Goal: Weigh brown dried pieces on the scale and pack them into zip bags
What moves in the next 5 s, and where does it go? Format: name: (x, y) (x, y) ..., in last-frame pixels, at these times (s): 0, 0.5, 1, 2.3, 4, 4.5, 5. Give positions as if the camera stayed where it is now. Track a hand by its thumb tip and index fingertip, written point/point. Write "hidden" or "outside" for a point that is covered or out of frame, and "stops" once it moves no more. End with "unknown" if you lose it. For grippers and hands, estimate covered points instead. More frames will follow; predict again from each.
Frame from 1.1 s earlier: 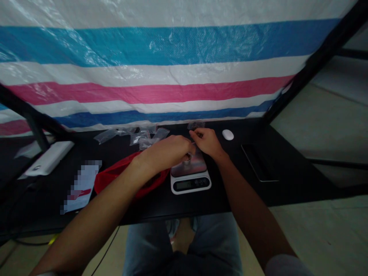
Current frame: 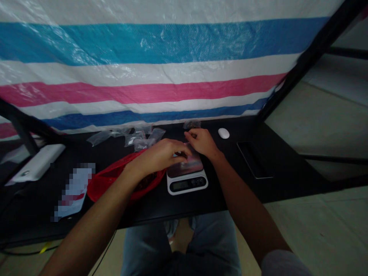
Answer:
left hand: (187, 159)/(191, 160) (183, 150)/(191, 154) (174, 159)/(183, 150) (173, 166)/(173, 166) (144, 177)/(150, 182) (145, 182)/(151, 183) (145, 176)/(147, 180)

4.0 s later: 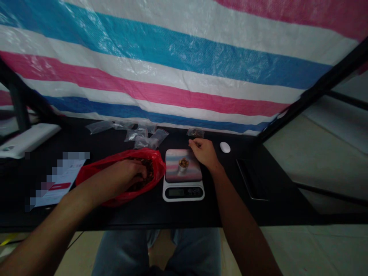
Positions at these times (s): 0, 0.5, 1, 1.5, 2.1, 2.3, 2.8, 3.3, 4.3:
left hand: (140, 177)/(145, 183) (140, 182)/(146, 184) (142, 176)/(143, 180) (145, 172)/(147, 177) (158, 164)/(160, 168) (180, 161)/(182, 165) (188, 161)/(191, 165) (188, 162)/(191, 169) (185, 162)/(194, 162)

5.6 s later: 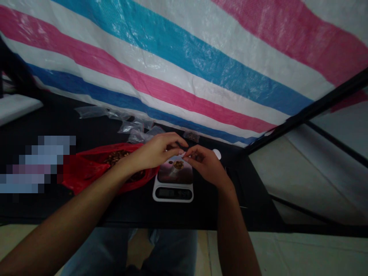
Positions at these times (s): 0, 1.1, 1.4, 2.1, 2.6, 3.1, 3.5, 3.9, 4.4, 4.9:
left hand: (183, 151)/(187, 149) (181, 152)/(184, 152) (178, 155)/(187, 155) (176, 160)/(182, 157) (175, 158)/(182, 158) (172, 157)/(180, 157) (169, 159)/(176, 158) (175, 157)/(182, 157) (173, 161)/(184, 161) (172, 150)/(179, 150)
right hand: (183, 158)/(184, 158) (181, 161)/(180, 160) (186, 166)/(185, 167) (180, 180)/(176, 181) (189, 169)/(188, 168) (186, 165)/(184, 163) (175, 179)/(175, 180) (181, 178)/(178, 178) (188, 163)/(185, 162) (184, 159)/(180, 161)

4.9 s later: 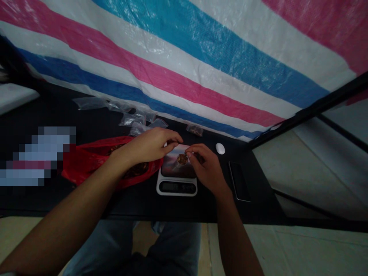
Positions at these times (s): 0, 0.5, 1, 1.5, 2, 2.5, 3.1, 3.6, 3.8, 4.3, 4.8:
small clear plastic cup: (181, 161) (181, 161) (181, 161) (181, 161) (181, 161) (181, 161) (182, 160) (188, 151) (188, 148) (188, 136) (187, 126)
small clear zip bag: (158, 124) (158, 124) (158, 124) (158, 124) (160, 124) (165, 130) (166, 144) (172, 146) (172, 144) (173, 136) (172, 125)
left hand: (176, 143)/(183, 143) (174, 142)/(180, 144) (163, 133)/(167, 125) (155, 131)/(156, 119) (160, 130)/(161, 117) (163, 136)/(171, 129) (167, 157)/(175, 141) (176, 159)/(180, 145) (181, 156)/(182, 144) (183, 146)/(186, 133) (179, 134)/(180, 113)
right hand: (188, 153)/(184, 155) (186, 153)/(182, 155) (196, 150)/(192, 151) (195, 157)/(191, 158) (195, 158)/(191, 159) (190, 166)/(190, 158) (181, 168)/(183, 157) (188, 157)/(187, 148) (187, 154)/(185, 144) (182, 140)/(180, 131) (183, 132)/(186, 120)

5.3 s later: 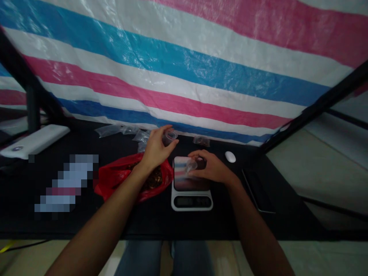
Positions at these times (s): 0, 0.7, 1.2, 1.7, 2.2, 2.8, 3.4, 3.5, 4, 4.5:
small clear zip bag: (169, 137) (182, 149) stops
left hand: (176, 140)/(172, 127) (168, 145)/(167, 142) (152, 180)/(157, 177) (150, 175)/(156, 176) (149, 172)/(154, 171) (155, 172)/(157, 170) (195, 161)/(199, 162) (197, 161)/(200, 161) (193, 164)/(198, 167) (193, 165)/(199, 168)
right hand: (189, 173)/(188, 159) (202, 147)/(200, 152) (204, 143)/(201, 151) (202, 145)/(199, 152) (200, 146)/(197, 154) stops

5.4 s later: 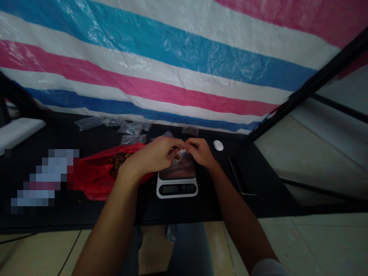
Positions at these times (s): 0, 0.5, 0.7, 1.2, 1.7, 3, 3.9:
left hand: (178, 151)/(190, 151) (164, 151)/(171, 151) (163, 153)/(170, 152) (163, 156)/(168, 157) (162, 159)/(167, 161) (144, 167)/(148, 168) (170, 150)/(173, 150)

